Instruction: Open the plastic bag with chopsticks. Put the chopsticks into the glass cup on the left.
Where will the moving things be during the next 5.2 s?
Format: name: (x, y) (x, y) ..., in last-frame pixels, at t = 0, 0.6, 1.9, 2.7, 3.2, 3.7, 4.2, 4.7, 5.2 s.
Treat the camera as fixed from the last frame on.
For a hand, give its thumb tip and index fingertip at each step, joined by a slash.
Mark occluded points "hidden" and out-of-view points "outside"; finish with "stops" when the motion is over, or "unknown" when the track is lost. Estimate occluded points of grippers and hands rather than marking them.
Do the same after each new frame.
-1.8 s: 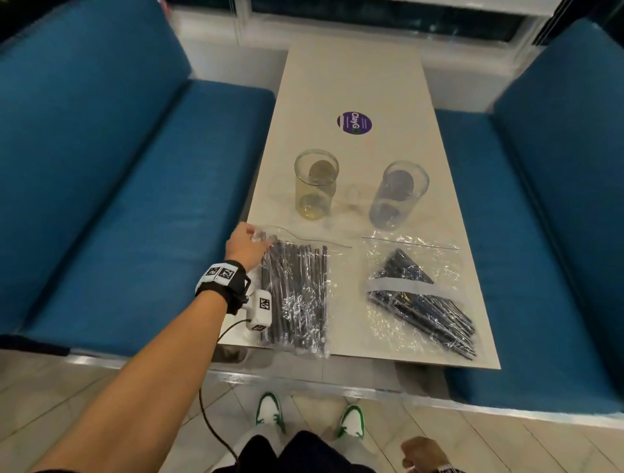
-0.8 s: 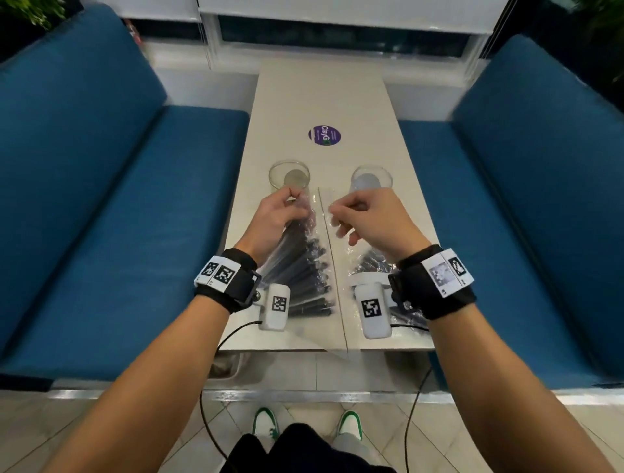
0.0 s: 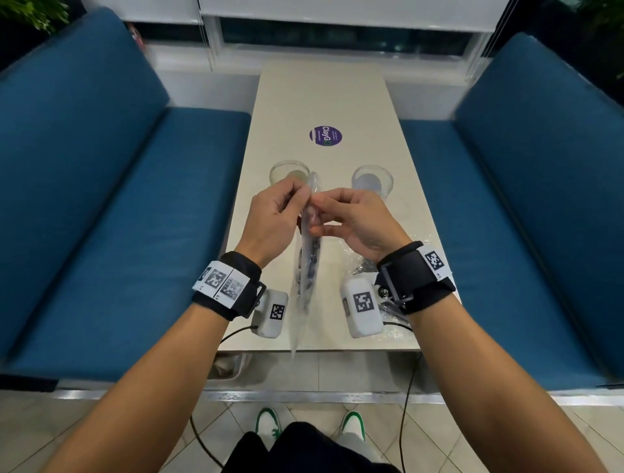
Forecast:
clear plastic zip bag: (307, 258) (311, 268) (314, 220) (316, 215) (310, 220) (311, 239) (299, 240) (298, 232) (306, 244)
bundle of black chopsticks: (308, 261) (312, 274) (314, 220) (316, 212) (310, 216) (311, 248) (301, 247) (303, 244) (308, 244)
left hand: (303, 188)/(303, 206) (298, 192)/(301, 213) (307, 202)/(307, 215) (286, 235)/(298, 196) (261, 207)/(262, 187) (311, 252)/(311, 241) (288, 233)/(310, 245) (289, 224)/(300, 217) (277, 227)/(289, 227)
right hand: (315, 200)/(314, 207) (318, 208)/(314, 211) (331, 189)/(319, 213) (320, 211)/(330, 217) (358, 229)/(345, 212) (341, 218)/(344, 220) (332, 212)/(318, 208) (292, 224)/(301, 200) (295, 259)/(310, 220)

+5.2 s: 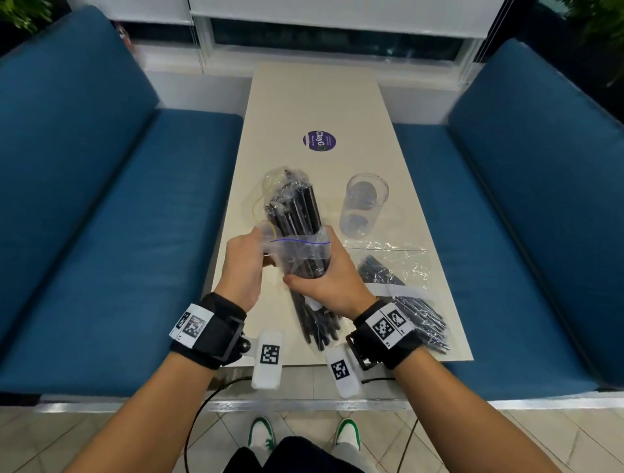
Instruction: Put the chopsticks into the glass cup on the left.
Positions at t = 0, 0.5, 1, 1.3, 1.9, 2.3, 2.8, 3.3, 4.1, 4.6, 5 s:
clear plastic zip bag: (300, 258) (307, 257) (260, 219) (294, 217) (332, 152) (330, 143) (319, 152) (289, 149) (285, 165) (287, 173) (286, 174)
bundle of black chopsticks: (302, 258) (306, 253) (258, 218) (288, 218) (335, 154) (331, 147) (323, 155) (291, 153) (285, 184) stops
left hand: (270, 241)/(282, 241) (312, 227)/(319, 224) (255, 191)/(255, 190) (274, 197)/(281, 196) (285, 199)/(291, 209) (302, 201)/(252, 167) (300, 203)/(277, 177) (298, 199)/(275, 173) (299, 201)/(278, 175) (295, 204)/(280, 173) (293, 204)/(279, 176)
right hand: (289, 275)/(304, 234) (290, 271)/(308, 222) (297, 252)/(336, 208) (303, 226)/(349, 185) (346, 126)/(364, 119) (345, 117)/(357, 113) (337, 119)/(348, 118) (285, 120)/(290, 113) (307, 144)/(287, 130) (291, 154)/(294, 148) (294, 154)/(291, 157)

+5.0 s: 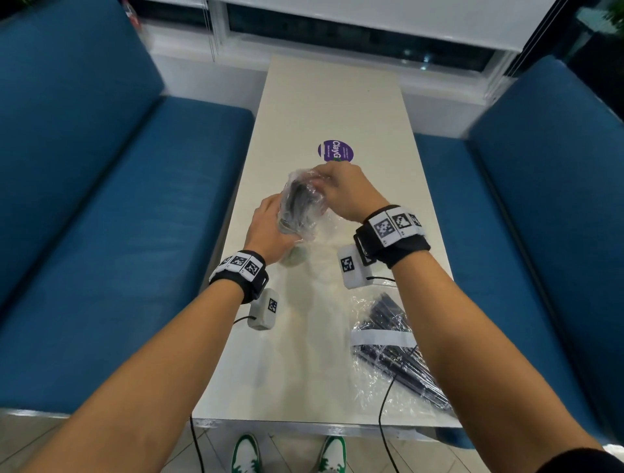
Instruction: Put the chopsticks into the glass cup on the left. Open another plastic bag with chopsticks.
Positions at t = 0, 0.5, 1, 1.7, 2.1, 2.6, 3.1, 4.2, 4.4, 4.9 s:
clear plastic zip bag: (302, 203) (297, 210) (300, 198) (337, 170) (379, 213) (316, 310) (302, 314) hidden hidden hidden
clear plastic zip bag: (395, 348) (395, 348) (395, 348) (395, 348) (395, 348) (395, 348) (396, 344) (442, 331) (465, 310) (435, 289)
bundle of black chopsticks: (398, 353) (398, 353) (398, 353) (398, 353) (398, 353) (398, 353) (388, 343) (436, 344) (455, 323) (413, 317)
left hand: (305, 233)/(292, 199) (304, 234)/(290, 201) (310, 234)/(288, 202) (316, 237)/(291, 205) (293, 236)/(260, 200) (304, 299)/(303, 282) (303, 319)/(314, 299) (400, 246)/(411, 255) (429, 226)/(440, 244) (443, 182)/(397, 197)
right hand: (314, 182)/(310, 184) (311, 193)/(289, 179) (322, 184)/(308, 171) (364, 159)/(339, 142) (405, 193)/(398, 209) (345, 315)/(331, 299) (404, 330)/(406, 310) (466, 281)/(496, 261) (491, 242)/(478, 225) (479, 213)/(463, 229)

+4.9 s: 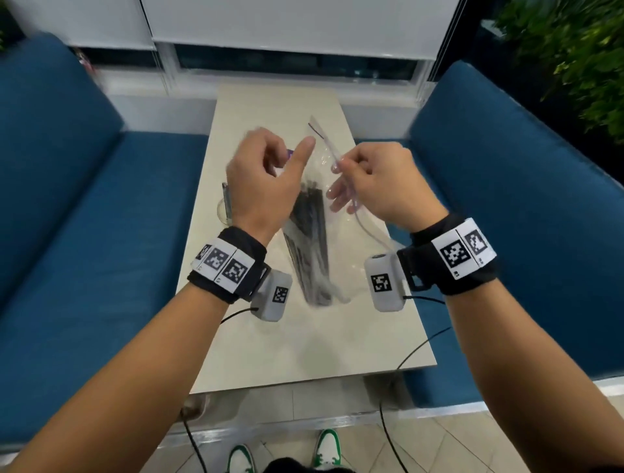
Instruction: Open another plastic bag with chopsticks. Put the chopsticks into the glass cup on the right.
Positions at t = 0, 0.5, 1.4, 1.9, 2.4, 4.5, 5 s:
clear plastic zip bag: (322, 219) (309, 255) (315, 265) (318, 240) (325, 236) (328, 209) (322, 224)
bundle of black chopsticks: (310, 244) (307, 270) (314, 274) (315, 260) (321, 257) (336, 227) (335, 237)
left hand: (308, 139)/(283, 156) (314, 192)/(315, 198) (313, 196)/(321, 225) (306, 171)/(304, 205) (299, 195)/(301, 213) (306, 191)/(324, 199) (295, 210)/(306, 216)
right hand: (345, 161)/(340, 176) (313, 199)/(321, 212) (318, 202)/(326, 221) (319, 213)/(326, 228) (346, 198)/(349, 218) (320, 278)/(324, 263) (335, 289)/(329, 280)

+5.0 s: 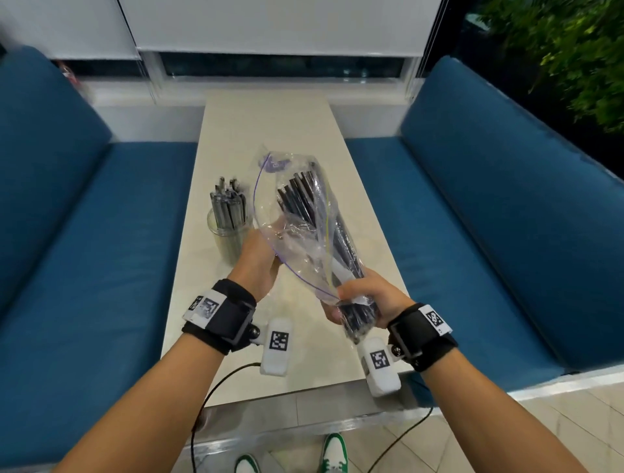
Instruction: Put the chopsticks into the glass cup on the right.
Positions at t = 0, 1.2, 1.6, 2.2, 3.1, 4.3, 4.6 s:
clear plastic zip bag: (310, 234) (303, 252) (309, 227) (331, 225) (327, 217) (363, 170) (317, 190)
bundle of black chopsticks: (324, 246) (298, 252) (304, 227) (333, 238) (306, 252) (352, 173) (320, 188)
left hand: (284, 219)/(295, 224) (287, 214)/(292, 212) (282, 213)/(292, 212) (305, 289)/(286, 230) (335, 263)/(321, 266) (332, 225)/(305, 192) (327, 228)/(305, 196)
right hand: (327, 298)/(322, 289) (315, 262)/(301, 269) (333, 220)/(352, 207) (357, 193)/(370, 183) (312, 214)/(326, 191) (372, 149)/(380, 139) (309, 173)/(316, 175)

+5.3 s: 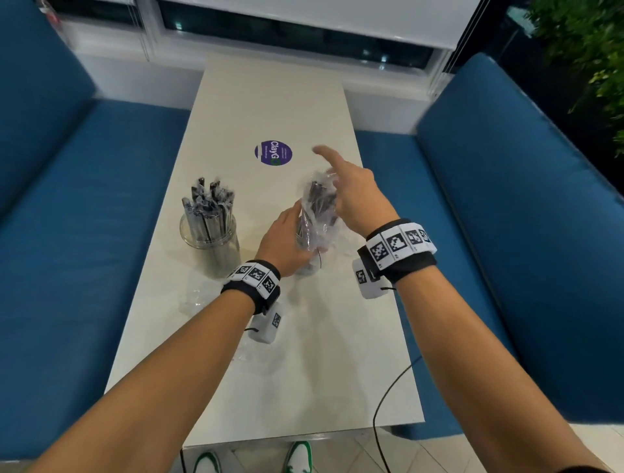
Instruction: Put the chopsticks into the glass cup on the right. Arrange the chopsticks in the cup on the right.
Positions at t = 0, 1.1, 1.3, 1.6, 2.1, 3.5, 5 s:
clear plastic zip bag: (320, 210) (319, 218) (322, 217) (325, 212) (319, 224) (375, 192) (319, 333)
left hand: (324, 247)/(302, 205) (325, 245)/(302, 198) (324, 245)/(311, 216) (327, 245)/(317, 217) (326, 244)/(314, 221) (321, 242)/(303, 206) (300, 345)/(320, 313)
right hand: (344, 191)/(318, 160) (327, 187)/(325, 184) (334, 181)/(327, 182) (338, 167)/(342, 170) (338, 201)/(322, 184) (381, 165)/(380, 144) (320, 353)/(317, 322)

